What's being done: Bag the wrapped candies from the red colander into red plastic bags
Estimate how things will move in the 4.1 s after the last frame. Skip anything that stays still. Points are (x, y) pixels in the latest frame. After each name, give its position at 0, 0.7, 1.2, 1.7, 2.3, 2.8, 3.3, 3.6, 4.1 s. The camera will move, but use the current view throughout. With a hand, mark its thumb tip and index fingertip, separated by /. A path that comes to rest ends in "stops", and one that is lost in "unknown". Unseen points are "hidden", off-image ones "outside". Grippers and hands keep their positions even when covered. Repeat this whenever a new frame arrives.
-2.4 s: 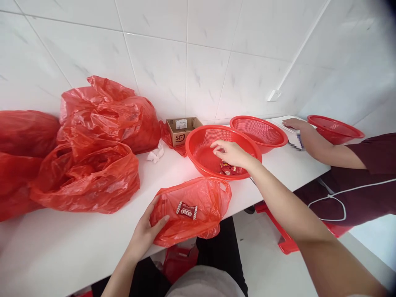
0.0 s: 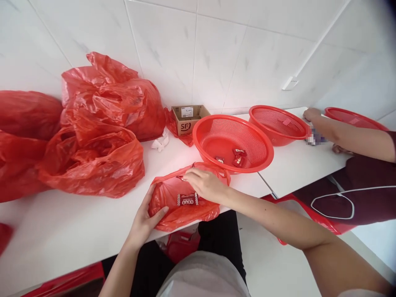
red candy with white label: hidden hidden hidden hidden hidden hidden (222, 156) (214, 144) (192, 182)
right hand: (188, 183)/(182, 187) (198, 186)/(192, 166) (220, 159)/(209, 155) (231, 165)/(231, 165) (206, 163)/(201, 160) (229, 170)/(228, 167) (225, 162)/(226, 162) (221, 144)/(226, 144) (229, 148)/(226, 139)

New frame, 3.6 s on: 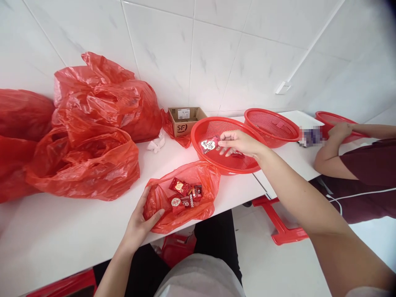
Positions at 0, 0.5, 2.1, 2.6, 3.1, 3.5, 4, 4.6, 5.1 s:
red plastic bag: (183, 196) (182, 196) (170, 193) (168, 218) (165, 184) (172, 198) (175, 203) (176, 214) (183, 203)
red candy with white label: (209, 145) (188, 183) hidden hidden hidden hidden hidden hidden hidden
right hand: (217, 146)/(221, 146) (224, 150)/(222, 141) (259, 155)/(256, 145) (251, 154)/(256, 153) (227, 160)/(229, 151) (223, 162)/(223, 163) (228, 187)/(224, 176) (242, 192)/(237, 174) (249, 192)/(250, 174)

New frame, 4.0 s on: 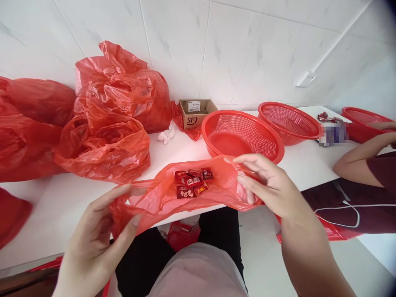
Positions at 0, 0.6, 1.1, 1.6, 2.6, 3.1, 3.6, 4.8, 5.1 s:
red plastic bag: (184, 190) (185, 200) (193, 188) outside (172, 219) (189, 206) (187, 189) (176, 208) (173, 192)
left hand: (140, 218)/(127, 187) (136, 220)/(112, 188) (140, 207)/(134, 201) (212, 244)/(206, 231) (171, 188)/(185, 189) (166, 182)/(188, 166) (168, 241)/(184, 242) (170, 181)/(179, 177) (174, 193)/(174, 193)
right hand: (239, 178)/(234, 167) (253, 185)/(249, 166) (260, 184)/(264, 165) (183, 211)/(164, 212) (189, 184)/(182, 174) (188, 178)/(188, 187) (193, 131)/(197, 142) (179, 165)/(180, 155) (184, 184)/(182, 176)

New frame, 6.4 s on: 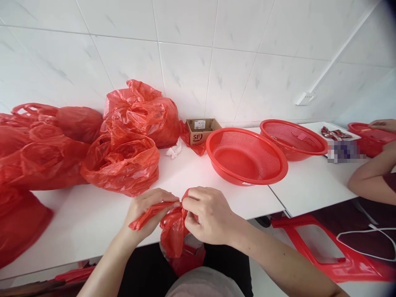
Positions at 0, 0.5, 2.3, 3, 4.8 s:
red plastic bag: (173, 227) (177, 226) (184, 229) hidden hidden
red plastic colander: (294, 139) (294, 139) (294, 139) (294, 139) (302, 136)
left hand: (171, 202)/(176, 202) (178, 198)/(179, 202) (192, 229)/(198, 232) unknown
right hand: (193, 214)/(193, 219) (177, 221)/(178, 207) (176, 219)/(175, 223) (195, 212)/(193, 213) (302, 146)/(309, 147)

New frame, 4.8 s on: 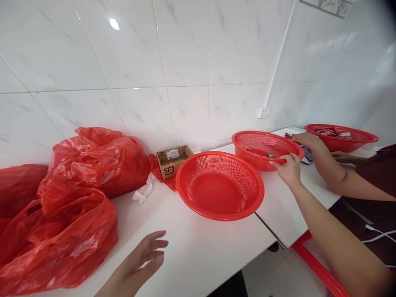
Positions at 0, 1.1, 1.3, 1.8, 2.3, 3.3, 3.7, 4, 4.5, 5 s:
red plastic bag: hidden hidden hidden hidden (26, 211) (146, 253) (158, 274) (169, 263) (146, 258) (148, 243)
red plastic colander: (267, 150) (220, 176) (220, 185) stops
open red sack of plastic bags: (62, 239) (62, 239) (62, 239) (32, 275) (39, 262) (44, 245) stops
left hand: (161, 242)/(164, 228) (20, 240)/(36, 231) (11, 227)/(18, 222) (42, 221)/(33, 224) (10, 211)/(7, 224) (85, 261)/(84, 269) outside/(104, 276) (134, 260)/(138, 251) (110, 232)/(106, 235) unknown
right hand: (271, 160)/(277, 159) (251, 197)/(254, 190) (239, 207)/(243, 199) (239, 221)/(245, 204) outside (175, 238)/(177, 230) (188, 247)/(188, 248) (190, 248)/(190, 241) (192, 238)/(195, 229) (168, 239)/(167, 235)

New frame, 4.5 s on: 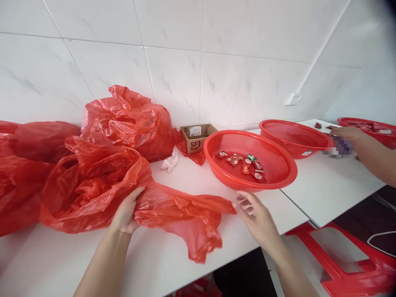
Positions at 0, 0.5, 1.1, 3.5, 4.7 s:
red plastic bag: (186, 214) (183, 203) (200, 214) (217, 234) (214, 217)
right hand: (233, 202)/(232, 196) (203, 202)/(199, 200) (226, 240)/(202, 234) (220, 161)/(220, 160) unknown

